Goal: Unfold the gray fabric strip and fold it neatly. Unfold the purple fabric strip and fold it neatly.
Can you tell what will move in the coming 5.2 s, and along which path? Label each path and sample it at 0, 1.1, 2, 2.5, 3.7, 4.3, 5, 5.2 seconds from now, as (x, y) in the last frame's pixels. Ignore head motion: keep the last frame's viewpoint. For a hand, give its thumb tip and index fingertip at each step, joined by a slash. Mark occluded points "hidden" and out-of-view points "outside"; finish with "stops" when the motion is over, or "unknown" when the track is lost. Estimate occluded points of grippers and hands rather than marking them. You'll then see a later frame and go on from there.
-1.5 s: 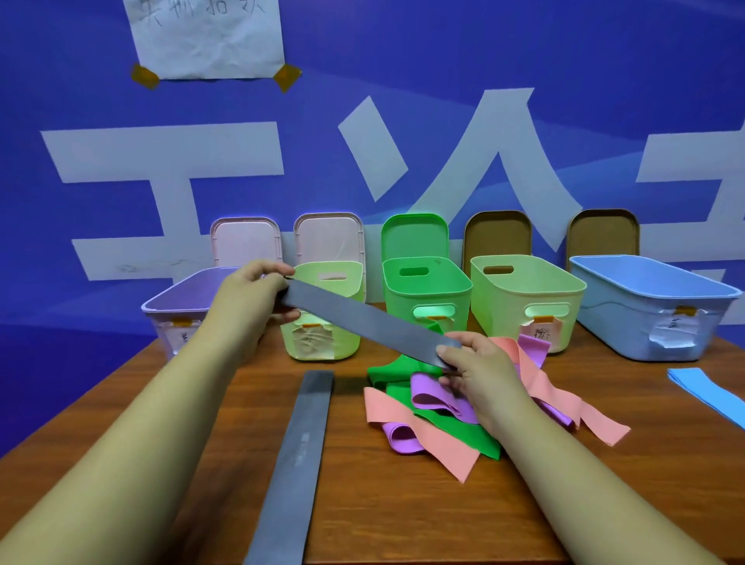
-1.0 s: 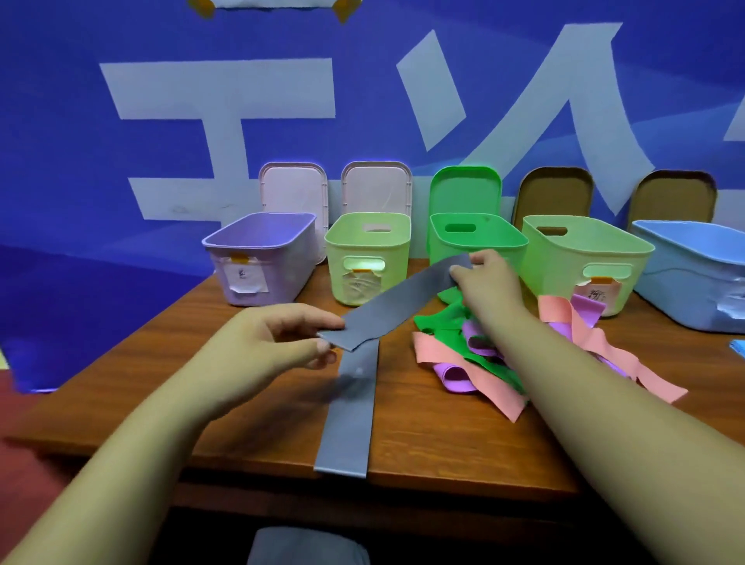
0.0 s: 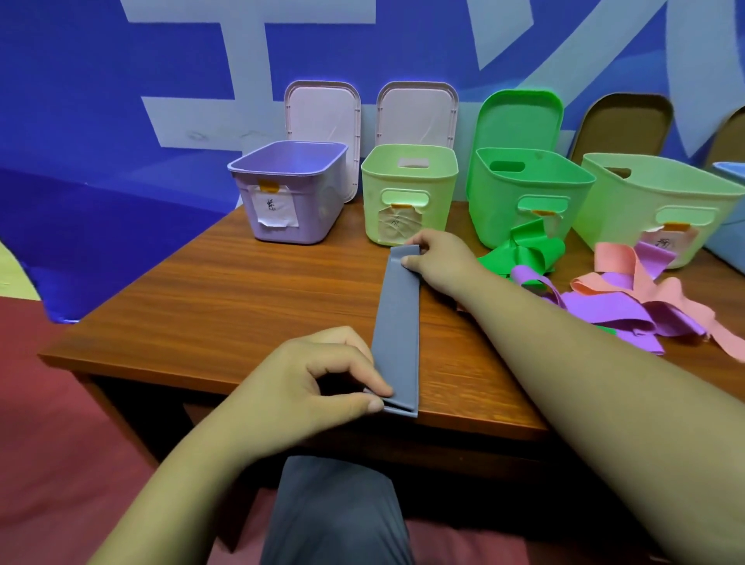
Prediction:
gray fabric strip: (398, 320) (395, 316) (433, 316) stops
purple fabric strip: (533, 282) (533, 282) (542, 295) (540, 243) (541, 272) (534, 278) (523, 260) (520, 257)
left hand: (378, 402)/(385, 389) (377, 403)/(389, 389) (541, 284)/(526, 271) (530, 240)/(519, 220) (540, 272)/(559, 231) (541, 248)/(552, 235) (525, 215)/(522, 226) (525, 220)/(521, 227)
right hand: (405, 257)/(407, 247) (414, 249)/(407, 247) (551, 271)/(547, 280) (541, 258)/(547, 260) (556, 245)/(541, 238) (548, 250)/(533, 241) (557, 247)/(563, 270) (530, 247)/(543, 278)

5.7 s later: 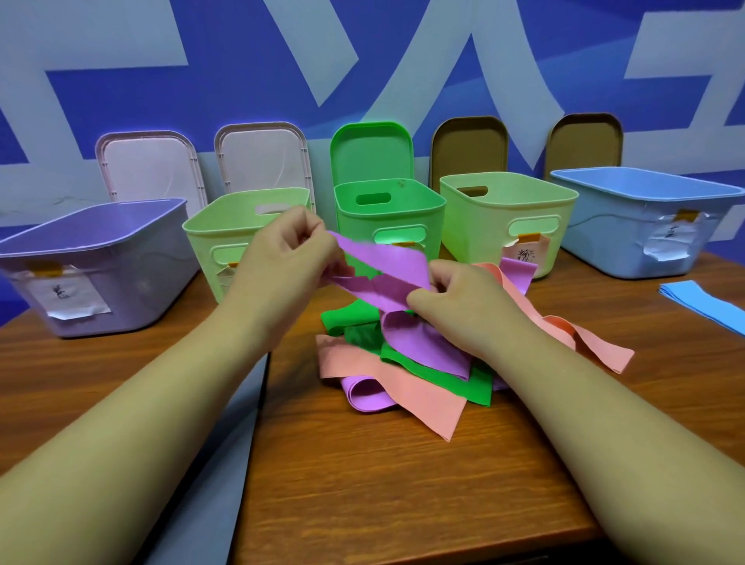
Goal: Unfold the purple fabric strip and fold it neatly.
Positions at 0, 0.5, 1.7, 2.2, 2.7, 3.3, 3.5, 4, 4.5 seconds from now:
purple fabric strip: (393, 291) (378, 283) (371, 350) (356, 249) (358, 186) (302, 224) (267, 269) (110, 392) (62, 435)
left hand: (334, 252)/(329, 253) (352, 288)/(329, 307) (380, 288)/(385, 270) (366, 106)/(372, 86) outside (91, 163)/(113, 152) (44, 287)/(74, 236) outside outside
right hand: (417, 295)/(436, 305) (440, 265)/(435, 257) (419, 278)/(428, 282) (412, 259)/(396, 253) (356, 287)/(349, 296) (400, 265)/(401, 271) (374, 250)/(376, 262) (181, 300)/(181, 316) (105, 340)/(102, 358)

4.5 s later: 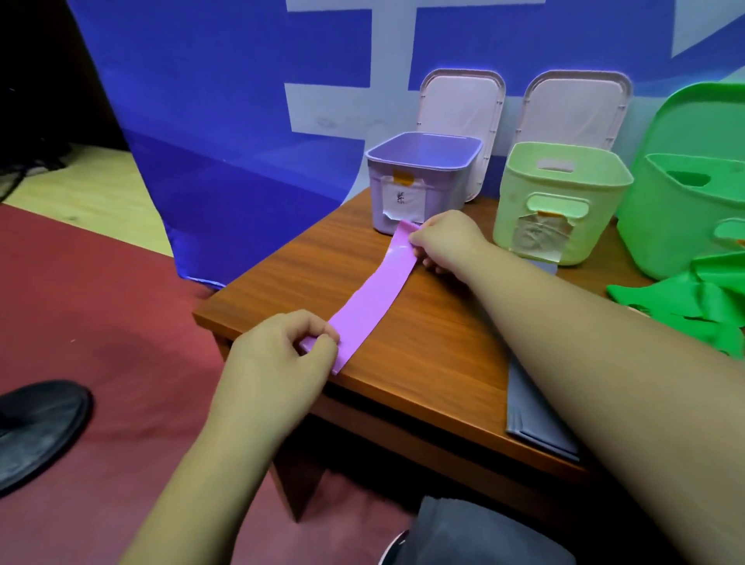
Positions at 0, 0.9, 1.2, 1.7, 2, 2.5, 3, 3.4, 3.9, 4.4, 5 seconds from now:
purple fabric strip: (372, 299) (375, 280) stops
purple fabric strip: (696, 381) (696, 381) (696, 381) (696, 381) (696, 381) (731, 319) (712, 281) (705, 333) (720, 342) (717, 340) (731, 341)
green fabric strip: outside outside outside outside outside outside (729, 342) stops
left hand: (323, 343)/(342, 340) (689, 297)/(684, 310) outside (722, 317)/(731, 304) outside (739, 286)/(737, 294) outside outside outside outside outside
right hand: (424, 243)/(417, 256) outside/(727, 263) outside outside outside outside outside outside outside outside outside

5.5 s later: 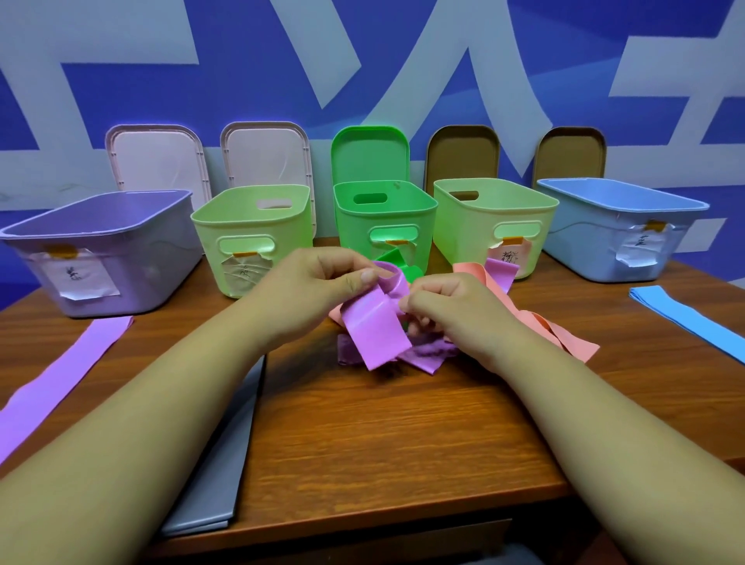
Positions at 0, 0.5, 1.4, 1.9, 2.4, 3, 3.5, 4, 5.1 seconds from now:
purple fabric strip: (376, 317) (355, 262) (337, 296) (370, 309) (371, 309) (360, 277) (375, 250) (392, 272) (391, 296)
left hand: (371, 273)/(382, 281) (260, 187)/(279, 197) (290, 206)/(290, 227) (351, 300)/(349, 296) (346, 324)/(365, 314) (334, 276)/(363, 268) (375, 171)/(382, 168) (372, 206)/(385, 196) (365, 253)/(382, 249)
right hand: (402, 306)/(414, 325) (451, 299)/(441, 299) (393, 296)/(413, 305) (425, 278)/(438, 286) (424, 285)/(430, 291) (432, 265)/(430, 265) (421, 263)/(406, 245) (419, 264)/(406, 254) (464, 254)/(444, 231)

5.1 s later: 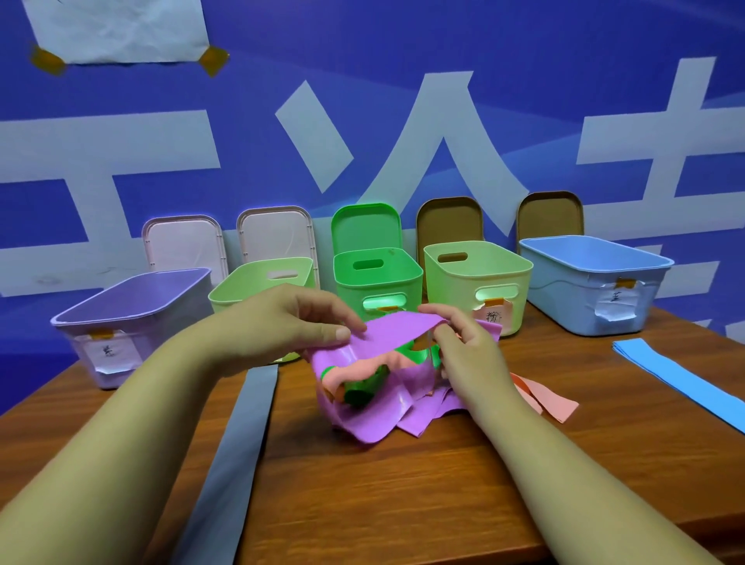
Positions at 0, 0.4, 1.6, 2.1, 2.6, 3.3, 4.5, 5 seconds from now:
purple fabric strip: (372, 367) (368, 354) (356, 314) (328, 327) (285, 349) (149, 421) (124, 467) (105, 456)
left hand: (346, 332)/(361, 328) (351, 259)/(356, 268) (309, 182)/(312, 218) (256, 233)/(264, 239) (123, 348)/(154, 321) outside outside outside
right hand: (439, 323)/(420, 305) (416, 333)/(398, 313) (382, 386)/(364, 370) (382, 395)/(368, 372) (365, 362)/(355, 350) (191, 352)/(187, 362) (146, 385)/(145, 378) (166, 386)/(158, 388)

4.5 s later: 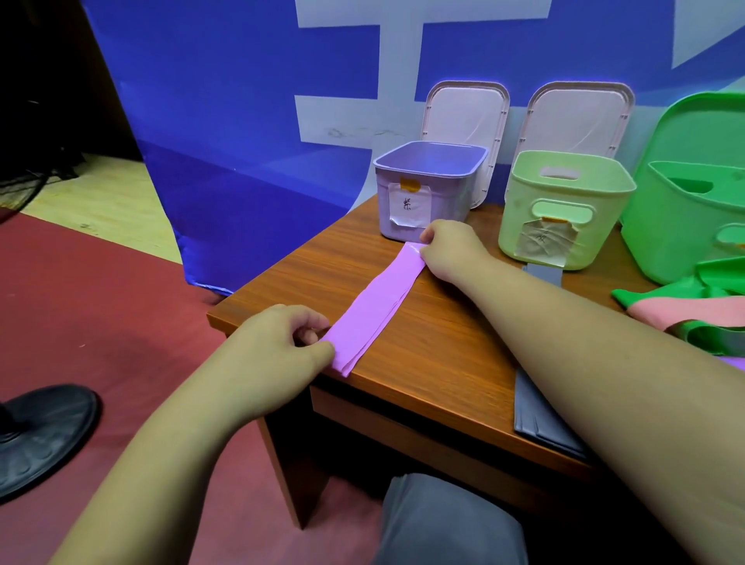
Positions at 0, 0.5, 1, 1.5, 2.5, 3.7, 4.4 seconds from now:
purple fabric strip: (375, 306) (382, 292) (352, 292) stops
purple fabric strip: outside outside outside outside outside (668, 253) (696, 343)
pink fabric strip: (687, 311) (687, 311) (687, 311) outside outside outside hidden
green fabric strip: (708, 337) (708, 337) (708, 337) (708, 337) (731, 335) (724, 343) hidden
left hand: (326, 342)/(334, 329) (364, 300)/(364, 304) (697, 312)/(678, 323) (725, 348)/(728, 311) (738, 369)/outside (668, 184)/(682, 180) outside
right hand: (430, 246)/(425, 239) (465, 252)/(454, 251) outside/(739, 285) outside outside outside outside

